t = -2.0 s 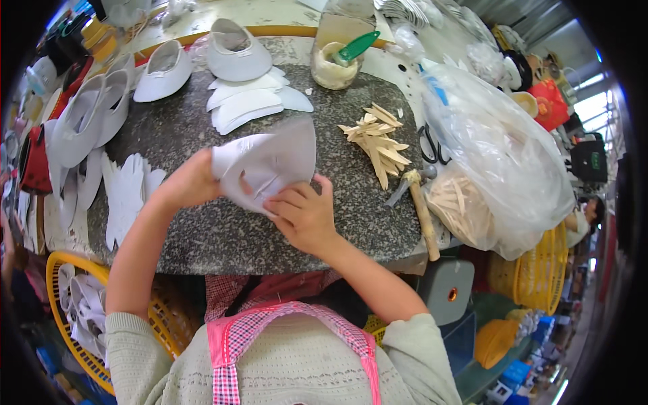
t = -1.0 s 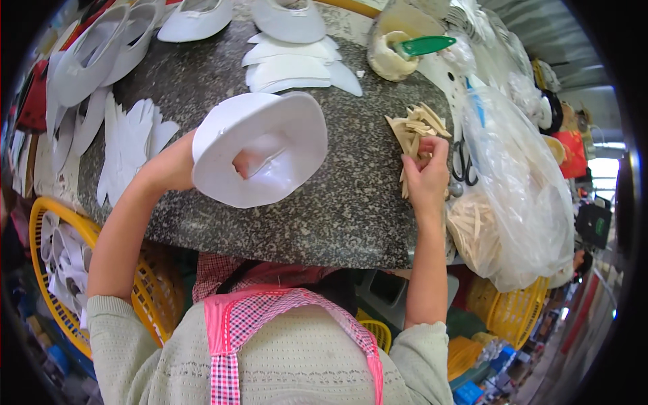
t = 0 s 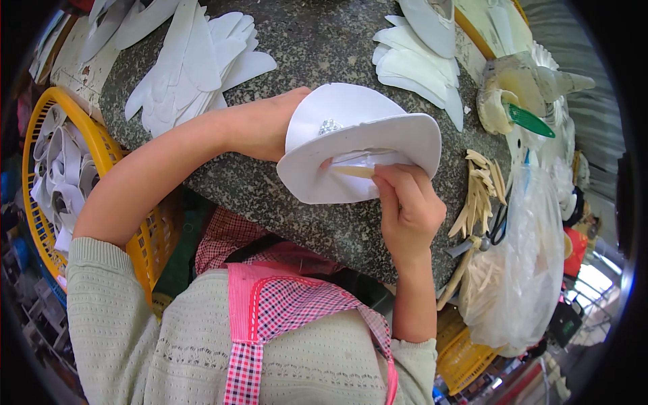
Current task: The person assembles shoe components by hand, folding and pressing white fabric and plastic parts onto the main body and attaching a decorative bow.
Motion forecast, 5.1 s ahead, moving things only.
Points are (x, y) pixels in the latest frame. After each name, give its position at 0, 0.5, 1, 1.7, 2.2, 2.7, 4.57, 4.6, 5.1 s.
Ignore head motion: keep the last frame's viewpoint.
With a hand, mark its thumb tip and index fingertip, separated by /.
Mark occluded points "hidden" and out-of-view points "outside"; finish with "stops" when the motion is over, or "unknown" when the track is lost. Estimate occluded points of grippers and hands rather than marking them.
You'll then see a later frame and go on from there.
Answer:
white shoe upper with sparkly bow: (356, 142) (363, 141) (361, 148) (388, 148) (395, 139) (391, 140) (431, 203) (430, 199) (427, 186)
thin beige strip: (354, 171) (355, 165) (361, 163) (369, 160) (376, 152) (370, 154) hidden hidden hidden
left hand: (307, 167)/(339, 129) (305, 165)/(343, 156) (308, 169)/(338, 162) (314, 170)/(340, 169) (327, 161)/(354, 157) (334, 168)/(358, 161) (377, 244)/(385, 227) (377, 239)/(387, 222) (373, 204)/(363, 201)
right hand: (379, 179)/(383, 171) (380, 169)/(379, 162) (375, 164)/(376, 157) (386, 161)/(390, 151) (389, 152)/(394, 141) (388, 161)/(389, 144) (436, 217)/(446, 182) (437, 214)/(443, 178) (417, 197)/(429, 185)

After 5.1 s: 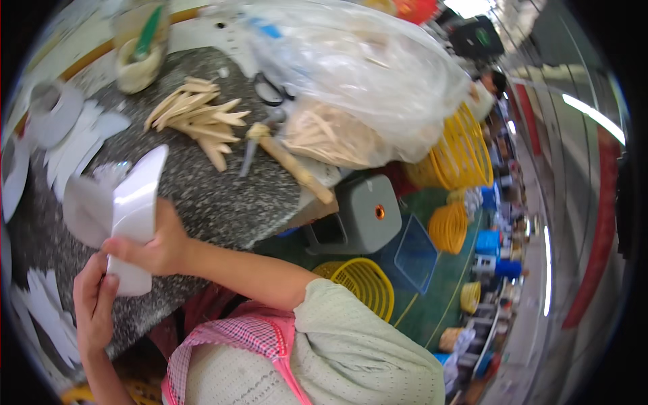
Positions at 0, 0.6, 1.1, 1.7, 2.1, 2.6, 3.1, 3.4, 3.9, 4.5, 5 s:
white shoe upper with sparkly bow: (124, 213) (148, 215) (132, 221) (119, 215) (131, 232) (119, 228) (115, 231) (120, 223) (119, 229) (127, 241) (122, 224)
left hand: (116, 272)/(116, 276) (138, 259)/(137, 249) (141, 268)/(134, 262) (134, 274)/(120, 260) (137, 272)/(128, 266) (139, 273)/(125, 260) (141, 281)/(128, 268) (133, 279)/(124, 262) (141, 272)/(130, 262) (125, 259)/(126, 244) (145, 263)/(124, 249)
right hand: (115, 238)/(117, 216) (158, 225)/(155, 190) (151, 229)/(147, 189) (162, 209)/(147, 190) (150, 240)/(137, 204) (150, 231)/(139, 190) (143, 229)/(140, 200) (157, 232)/(141, 198) (152, 241)/(136, 212) (147, 242)/(132, 204) (147, 231)/(138, 198)

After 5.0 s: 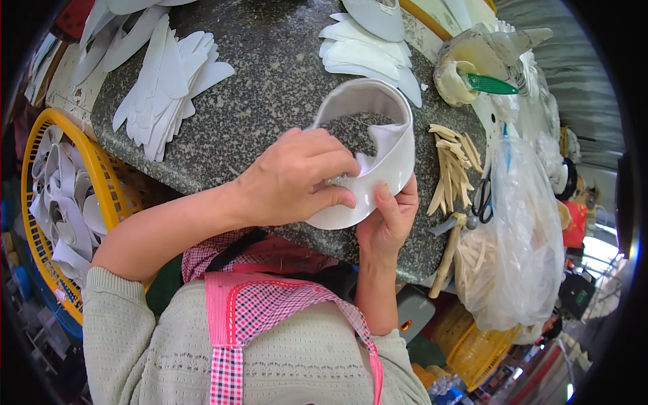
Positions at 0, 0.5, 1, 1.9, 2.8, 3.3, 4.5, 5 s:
white shoe upper with sparkly bow: (367, 157) (361, 176) (358, 176) (359, 229) (381, 195) (390, 113) (361, 129) (366, 126)
left hand: (346, 200)/(350, 173) (337, 203)/(339, 195) (382, 160)/(366, 158) (353, 230)/(360, 210) (368, 211)/(369, 171) (323, 157)/(317, 158) (325, 153)/(335, 144) (331, 142)/(334, 135)
right hand: (380, 190)/(390, 158) (421, 190)/(391, 149) (393, 203)/(398, 151) (373, 260)/(399, 209) (392, 222)/(389, 200) (376, 183)/(377, 161) (341, 193)/(342, 162) (337, 192)/(338, 167)

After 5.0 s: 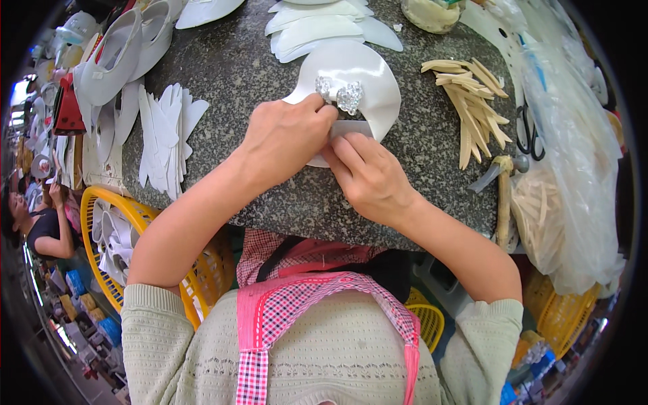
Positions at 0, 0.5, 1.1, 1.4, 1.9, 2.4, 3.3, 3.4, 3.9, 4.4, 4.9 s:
white shoe upper with sparkly bow: (346, 96) (343, 108) (327, 94) (324, 189) (324, 183) (329, 188) (341, 136) (345, 144) (337, 118) (350, 122) (293, 73)
left hand: (318, 127)/(317, 120) (300, 175)/(315, 144) (316, 161)/(312, 141) (318, 225)/(322, 190) (315, 192)/(331, 169) (296, 198)/(335, 168) (316, 193)/(323, 170) (308, 196)/(321, 174) (294, 175)/(314, 145) (314, 189)/(327, 164) (308, 149)/(325, 112)
right hand: (344, 175)/(334, 149) (356, 176)/(341, 141) (352, 155)/(341, 136) (351, 188)/(351, 172) (356, 224)/(337, 167) (382, 201)/(334, 162) (345, 153)/(341, 96) (345, 163)/(340, 95) (395, 176)/(371, 75) (360, 151)/(350, 98) (347, 138)/(335, 109)

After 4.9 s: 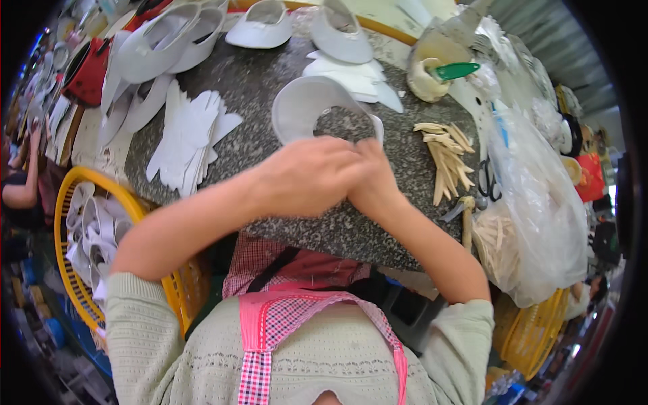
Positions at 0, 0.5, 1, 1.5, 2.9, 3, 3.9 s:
white shoe upper with sparkly bow: (326, 116) (319, 146) (328, 159) (329, 160) (316, 165) (316, 166) (361, 182)
left hand: (333, 175)/(352, 150) (293, 200)/(310, 163) (288, 177)/(317, 165) (298, 190)/(303, 176) (265, 194)/(282, 186) (267, 195)/(282, 185) (343, 154)/(349, 152)
right hand: (352, 174)/(346, 151) (348, 198)/(339, 173) (363, 155)/(362, 144) (330, 202)/(323, 181) (319, 230)/(314, 188) (331, 236)/(326, 196) (422, 155)/(409, 147)

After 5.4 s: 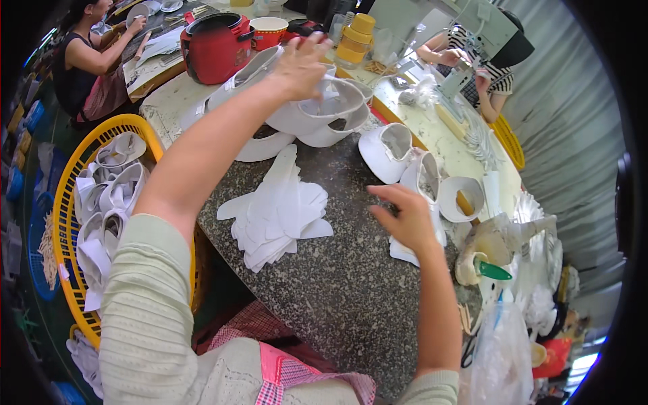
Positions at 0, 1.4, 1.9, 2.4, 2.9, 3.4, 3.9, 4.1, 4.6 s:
white shoe upper with small tab: (302, 106) (368, 313) stops
white shoe upper with small tab: (421, 180) (421, 180) (455, 155) (383, 139) stops
flat white curved stiffener piece: (426, 236) (426, 236) (426, 236) (417, 228) (419, 231) (432, 235) (421, 213) (404, 150) (380, 342)
left hand: (321, 69)/(326, 58) (396, 234)/(403, 219) (441, 168)/(462, 170) (423, 242)/(431, 238) (425, 239)/(424, 236) (434, 239)/(436, 231) (428, 192)/(423, 190) (401, 130)/(400, 136) (357, 338)/(358, 326)
right hand: (381, 208)/(381, 192) (390, 293)/(401, 277) (434, 265)/(443, 255) (427, 254)/(444, 237) (423, 257)/(442, 240) (427, 258)/(450, 240) (414, 251)/(448, 234) (412, 251)/(444, 233) (406, 328)/(405, 326)

